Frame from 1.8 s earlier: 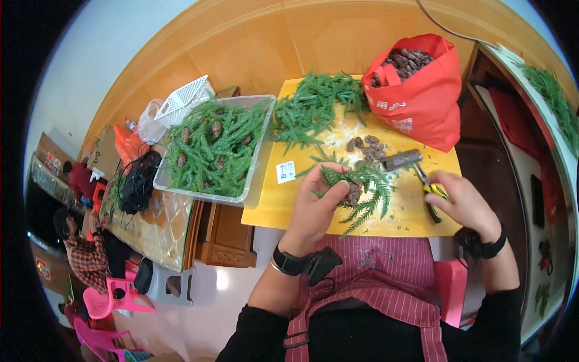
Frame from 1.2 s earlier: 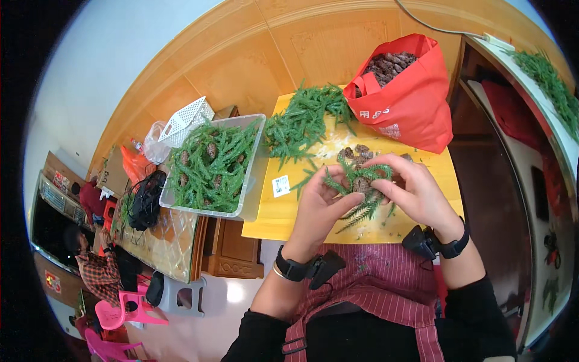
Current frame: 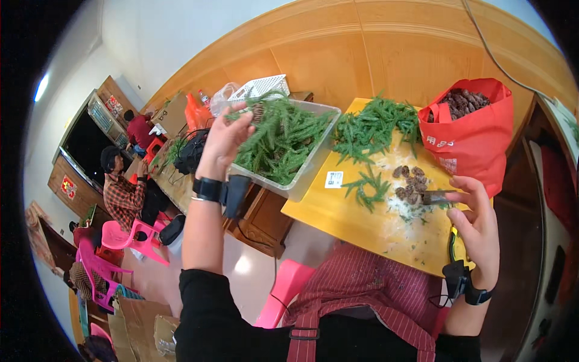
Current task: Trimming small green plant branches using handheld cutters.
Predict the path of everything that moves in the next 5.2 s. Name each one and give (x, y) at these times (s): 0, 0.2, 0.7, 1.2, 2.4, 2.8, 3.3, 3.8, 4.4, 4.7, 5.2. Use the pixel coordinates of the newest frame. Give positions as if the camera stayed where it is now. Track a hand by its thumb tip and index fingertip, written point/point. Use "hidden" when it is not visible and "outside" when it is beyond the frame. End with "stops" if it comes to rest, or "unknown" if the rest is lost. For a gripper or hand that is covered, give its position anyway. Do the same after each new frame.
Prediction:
green sprig with attached pine cone: (258, 112) (258, 134) (258, 122) stops
green fir sprig: (369, 188) (369, 188) (369, 188) (369, 188) (369, 188) (372, 193) (423, 181) (427, 193) (422, 190) (424, 192) (429, 195)
left hand: (249, 116)/(245, 107) (257, 137)/(250, 126) (255, 119)/(255, 110) (313, 162)/(312, 153) (380, 150)/(379, 142) (372, 188)/(372, 172) (405, 185)/(402, 179) (418, 206)/(418, 190) (420, 192)/(418, 188) (424, 194)/(421, 190) (423, 202)/(423, 190)
right hand: (451, 214)/(455, 182) (453, 217)/(453, 186) (483, 224)/(477, 227) (458, 337)/(471, 322) (505, 194)/(506, 187) (495, 194)/(496, 187) (434, 201)/(440, 179) (436, 206)/(437, 190) (422, 220)/(440, 181) (422, 218)/(441, 179) (433, 218)/(444, 182)

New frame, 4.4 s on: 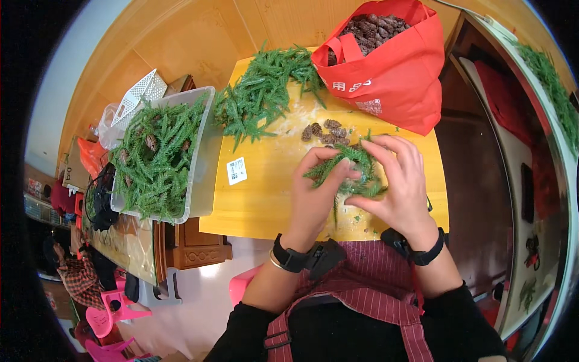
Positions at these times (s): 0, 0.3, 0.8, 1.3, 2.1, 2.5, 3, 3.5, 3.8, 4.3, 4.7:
green fir sprig: (348, 168) (351, 169) (360, 167) (357, 167) (357, 171) (356, 164) (351, 159) (290, 155) (314, 183) (319, 192) (303, 198)
left hand: (346, 163)/(341, 157) (352, 165)/(346, 159) (354, 172)/(349, 156) (349, 165)/(343, 149) (345, 172)/(342, 153) (347, 179)/(345, 169) (343, 191)/(343, 192) (292, 172)/(292, 167) (291, 176)/(292, 167) (296, 178)/(300, 169) (296, 167)/(289, 149)
right hand: (360, 196)/(371, 143) (359, 192)/(371, 140) (373, 186)/(377, 142) (369, 189)/(373, 136) (366, 189)/(371, 150) (370, 194)/(377, 140) (391, 189)/(384, 163) (392, 176)/(392, 169) (388, 170)/(393, 169) (381, 173)/(386, 170) (381, 176)/(382, 167)

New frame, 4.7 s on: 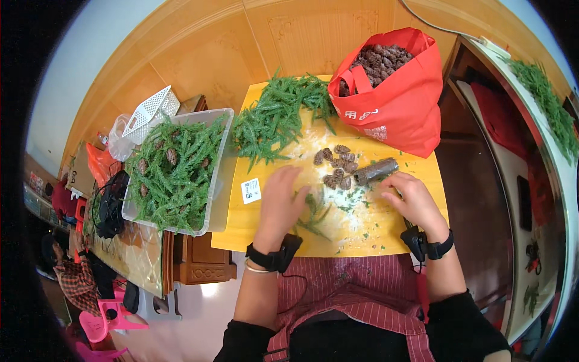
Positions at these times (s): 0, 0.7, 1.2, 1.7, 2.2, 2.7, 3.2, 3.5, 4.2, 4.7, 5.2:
small brown pine cone: (329, 181) (316, 180) (298, 191) (296, 189) (327, 188) (334, 206) (332, 217) (335, 218) (340, 223) (340, 230) (342, 235)
short thin wire: hidden hidden hidden hidden (359, 193) (350, 202) (348, 212) (352, 218) (357, 213) (356, 219) (354, 223)
left hand: (308, 189)/(302, 171) (324, 186)/(318, 179) (292, 183)/(298, 177) (287, 185)/(290, 183) (330, 202)/(326, 176) (343, 223)/(326, 193) (346, 235)/(322, 205) (336, 223)/(322, 206) (324, 222)/(325, 212) (319, 225)/(327, 221) (330, 223)/(333, 224)
right hand: (386, 196)/(386, 188) (348, 174)/(348, 174) (344, 173)/(344, 172) (337, 164)/(340, 158) (382, 192)/(393, 193) (366, 211)/(379, 210) (354, 225)/(370, 225) (354, 223)/(371, 224) (362, 218)/(375, 213) (363, 219)/(366, 210) (359, 223)/(362, 219)

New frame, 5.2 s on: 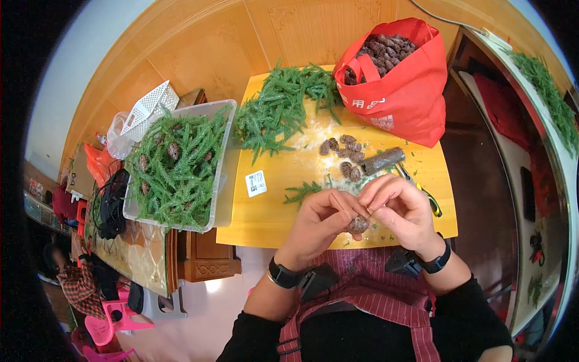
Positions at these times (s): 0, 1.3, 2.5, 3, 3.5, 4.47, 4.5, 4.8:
small brown pine cone: (358, 225) (367, 236) (366, 224) (366, 227) (366, 222) (363, 213) (360, 212) (350, 207)
short thin wire: (367, 214) (368, 210) (370, 199) (375, 217) (377, 208) (368, 201) (369, 204) (368, 197)
left hand: (343, 214)/(345, 215) (364, 227)/(371, 224) (362, 219)/(369, 214) (361, 224)/(362, 218) (363, 229)/(363, 215) (363, 219)/(360, 201) (362, 219)/(358, 200) (348, 213)/(348, 197)
right hand: (373, 214)/(376, 209) (373, 203)/(360, 202) (378, 231)/(370, 209) (377, 231)/(369, 217) (374, 224)/(375, 216) (373, 211)/(373, 203) (373, 212)/(372, 202) (396, 196)/(400, 175)

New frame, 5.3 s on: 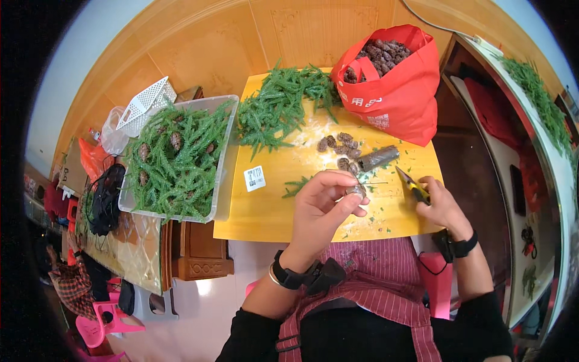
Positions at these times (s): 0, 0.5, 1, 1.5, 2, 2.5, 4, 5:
yellow and black pliers: (416, 188) (419, 212) (414, 208) (414, 209) (414, 210) (414, 211) (417, 184) (418, 181)
green fir sprig: (297, 187) (297, 187) (297, 187) (297, 187) (297, 187) (297, 187) (297, 187) (331, 200)
small brown pine cone: (356, 193) (355, 192) (357, 192) (359, 194) (358, 194) (358, 193) (357, 180) (384, 182)
short thin wire: (373, 184) (369, 182) (365, 184) (362, 184) (361, 183) (363, 183) hidden hidden
left hand: (354, 198)/(350, 181) (356, 199)/(350, 179) (354, 200)/(350, 182) (356, 202)/(352, 184) (347, 193)/(354, 183) (350, 195)/(352, 183) (356, 192)/(349, 174) (313, 192)/(311, 177)
right hand: (423, 203)/(425, 182) (435, 238)/(442, 233) (424, 237)/(438, 230) (422, 233)/(433, 227) (422, 233)/(433, 229) (421, 234)/(435, 231) (419, 205)/(426, 198) (390, 174)/(388, 169)

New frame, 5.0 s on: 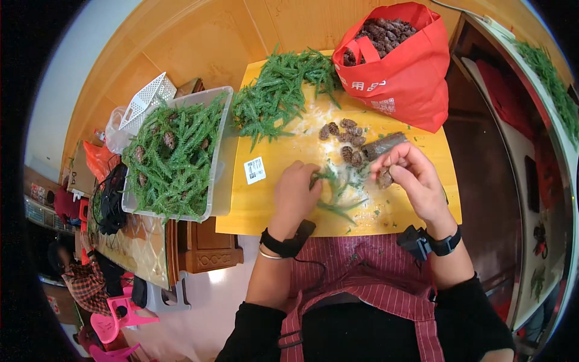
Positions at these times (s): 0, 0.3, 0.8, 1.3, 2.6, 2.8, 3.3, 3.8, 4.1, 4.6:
yellow and black pliers: (423, 176) (422, 176) (422, 176) (422, 176) (422, 176) (422, 175) (438, 177) (399, 214) (393, 209) (390, 202)
green fir sprig: (333, 192) (342, 172) (349, 174) (356, 176) (354, 185) (359, 180) (357, 184) (358, 189) (362, 185) (369, 183)
small brown pine cone: (385, 176) (369, 204) (369, 192) (367, 189) (362, 196) (364, 194) (361, 198) (361, 199) (361, 201) (362, 210)
left hand: (314, 184)/(312, 168) (330, 177)/(322, 165) (339, 183)/(332, 165) (353, 188)/(347, 175) (356, 199)/(344, 193) (356, 202)/(346, 200) (352, 203)/(341, 201) (354, 204)/(337, 197) (354, 203)/(340, 197) (352, 207)/(344, 203)
right hand: (393, 168)/(390, 163) (373, 203)/(368, 198) (371, 196)/(365, 186) (369, 198)/(380, 175) (417, 182)/(426, 162) (421, 194)/(432, 167) (446, 196)/(447, 193) (407, 233)/(409, 221) (404, 228)/(408, 219) (398, 232)/(402, 217)

